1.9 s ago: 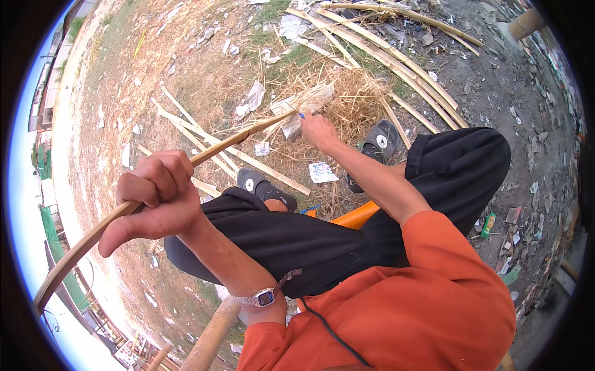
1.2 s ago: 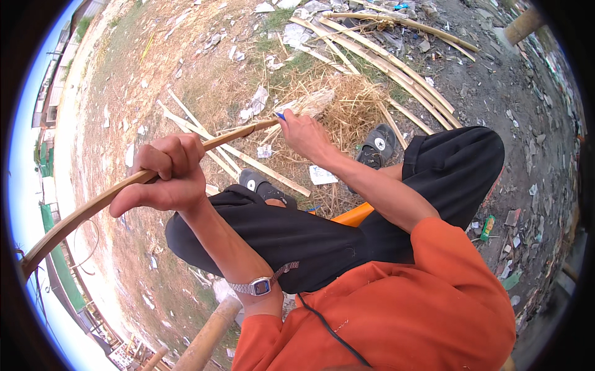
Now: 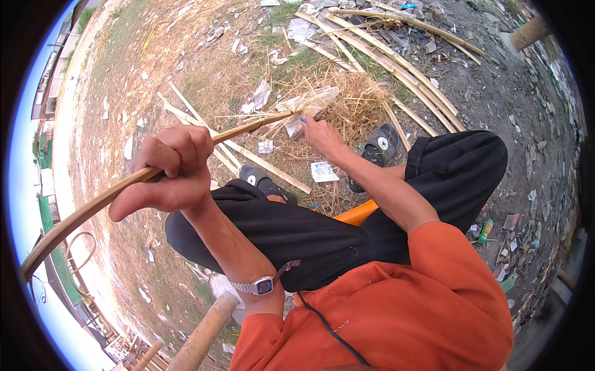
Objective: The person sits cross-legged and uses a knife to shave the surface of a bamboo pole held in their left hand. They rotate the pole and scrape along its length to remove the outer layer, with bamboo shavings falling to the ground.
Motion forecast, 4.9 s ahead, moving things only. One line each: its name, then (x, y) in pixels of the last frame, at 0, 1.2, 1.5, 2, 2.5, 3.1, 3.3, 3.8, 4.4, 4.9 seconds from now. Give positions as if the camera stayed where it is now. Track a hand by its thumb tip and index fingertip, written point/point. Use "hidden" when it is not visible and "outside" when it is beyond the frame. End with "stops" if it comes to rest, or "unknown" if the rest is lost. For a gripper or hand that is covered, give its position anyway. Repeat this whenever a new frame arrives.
long split bamboo strip: (218, 139) (221, 141) (224, 141) (220, 145) (230, 159) (191, 149) (188, 149) (192, 131) (199, 131) (192, 146)
blue-handled knife: (303, 120) (308, 119) (313, 114) (311, 121) (308, 120) (291, 108) (279, 113) (294, 112) (300, 115) (303, 110)
left hand: (112, 223)/(166, 173) (112, 225)/(165, 175) (117, 221)/(173, 173) (117, 225)/(168, 178) (155, 253)/(181, 205) (105, 160)/(145, 178) (104, 152)/(144, 174) (119, 102)/(147, 134) (125, 94)/(160, 124) (109, 117)/(146, 141)
right hand: (303, 123)/(310, 122) (312, 123)/(316, 122) (314, 121)/(319, 125) (316, 127)/(318, 123) (316, 130)/(316, 125) (289, 112)/(295, 120) (285, 121)/(292, 122) (295, 115)/(303, 119) (299, 116)/(307, 119) (301, 114)/(308, 114)

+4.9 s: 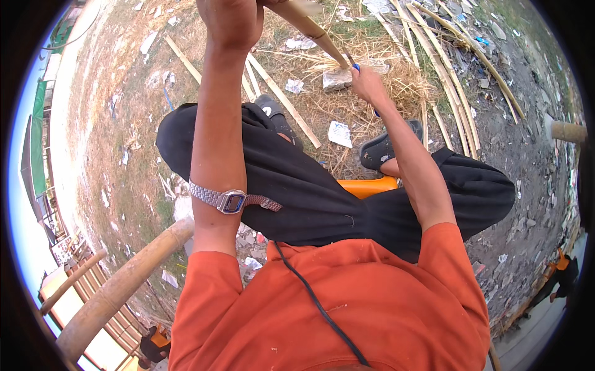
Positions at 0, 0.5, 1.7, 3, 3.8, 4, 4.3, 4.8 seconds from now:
long split bamboo strip: (290, 13) (298, 15) (291, 11) (290, 16) (300, 12) (298, 11) (298, 21) (308, 34)
blue-handled knife: (356, 67) (349, 65) (350, 73) (347, 69) (353, 80) (355, 81) (343, 51) (343, 70)
left hand: outside outside outside outside/(214, 15) outside/(223, 16) outside/(228, 21) outside/(223, 28) (173, 10)/(228, 39)
right hand: (354, 69)/(358, 73) (346, 67)/(350, 71) (347, 82)/(350, 85) (347, 69)/(351, 75) (354, 84)/(357, 85) (357, 87)/(360, 87) (345, 59)/(350, 60) (349, 84)/(353, 84)

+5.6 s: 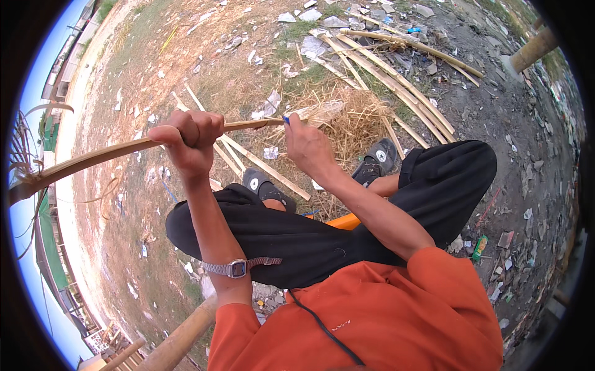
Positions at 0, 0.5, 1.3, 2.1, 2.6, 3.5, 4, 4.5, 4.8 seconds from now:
long split bamboo strip: (229, 126) (241, 124) (225, 117) (227, 116) (221, 112) (222, 116) (231, 121) (226, 118) (223, 116)
blue-handled knife: (286, 120) (291, 119) (298, 117) (305, 122) (310, 123) (308, 125) (313, 120) (297, 96) (286, 79)
left hand: (147, 136)/(184, 142) (157, 131)/(196, 137) (139, 124)/(179, 136) (145, 109)/(180, 131) (140, 111)/(177, 129) (137, 126)/(178, 139) (139, 98)/(164, 128) (134, 102)/(166, 119) (130, 108)/(167, 132)
right hand: (295, 134)/(297, 129) (333, 153)/(335, 152) (299, 129)/(304, 128) (305, 127)/(310, 128) (312, 127)/(316, 125) (313, 131)/(317, 130) (300, 120)/(302, 120) (283, 114)/(285, 113) (288, 102)/(290, 101)

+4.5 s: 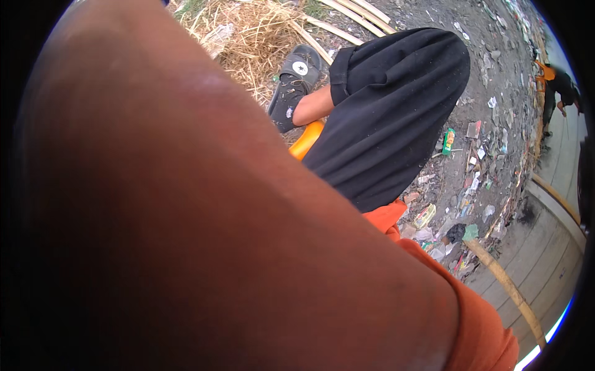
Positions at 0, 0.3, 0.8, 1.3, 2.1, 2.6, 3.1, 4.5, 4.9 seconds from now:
long split bamboo strip: (64, 169) (59, 172) (59, 176) (58, 182) (49, 184) (41, 200) (39, 228) (51, 191) (39, 188)
blue-handled knife: (165, 48) (142, 39) (176, 69) (189, 68) (167, 92) (174, 83) (169, 84) (172, 81) (162, 77)
right hand: (157, 78)/(161, 74) (154, 63)/(158, 60) (188, 77)/(188, 73) (191, 76)/(198, 73) (175, 89)/(185, 85) (172, 89)/(182, 86) (170, 91)/(180, 87) (177, 87)/(185, 82) (176, 79)/(181, 77)

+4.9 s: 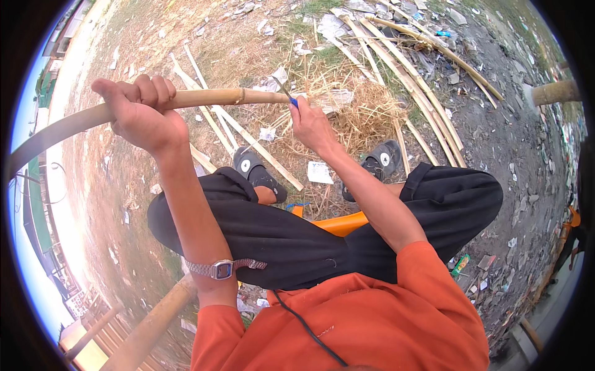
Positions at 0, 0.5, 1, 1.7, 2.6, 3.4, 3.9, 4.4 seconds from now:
long split bamboo strip: (186, 98) (211, 118) (228, 118) (230, 122) (215, 118) (199, 123) (212, 109) (205, 119)
blue-handled knife: (294, 101) (309, 116) (318, 119) (308, 118) (315, 133) (288, 118) (320, 125) (307, 111)
left hand: (96, 86)/(132, 109) (108, 121)/(155, 144) (115, 140)/(168, 157) (116, 172)/(173, 168) (106, 142)/(154, 150) (98, 129)/(144, 143) (104, 125)/(150, 140) (107, 131)/(153, 144)
right hand: (304, 112)/(306, 112) (305, 123)/(311, 124) (314, 127)/(319, 128) (314, 127)/(318, 126) (316, 137)/(318, 134) (301, 124)/(307, 126) (315, 125)/(318, 126) (313, 117)/(318, 118)

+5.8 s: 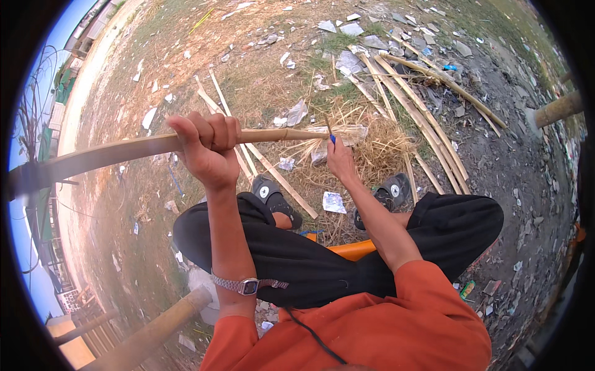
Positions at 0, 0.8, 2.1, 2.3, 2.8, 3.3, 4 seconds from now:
long split bamboo strip: (244, 136) (266, 148) (184, 184) (184, 174) (200, 174) (192, 188) (211, 161)
blue-handled knife: (332, 137) (326, 154) (303, 157) (297, 151) (307, 151) (328, 159) (335, 162)
left hand: (168, 124)/(203, 147) (189, 143)/(220, 164) (189, 146)/(224, 163) (168, 148)/(204, 160) (196, 146)/(229, 166) (179, 169)/(219, 180) (159, 153)/(194, 170)
right hand: (331, 144)/(335, 146) (324, 160)/(328, 161) (300, 166)/(308, 163) (304, 163)/(310, 159) (310, 157)/(314, 156) (325, 163)/(331, 162) (330, 158)/(337, 159)

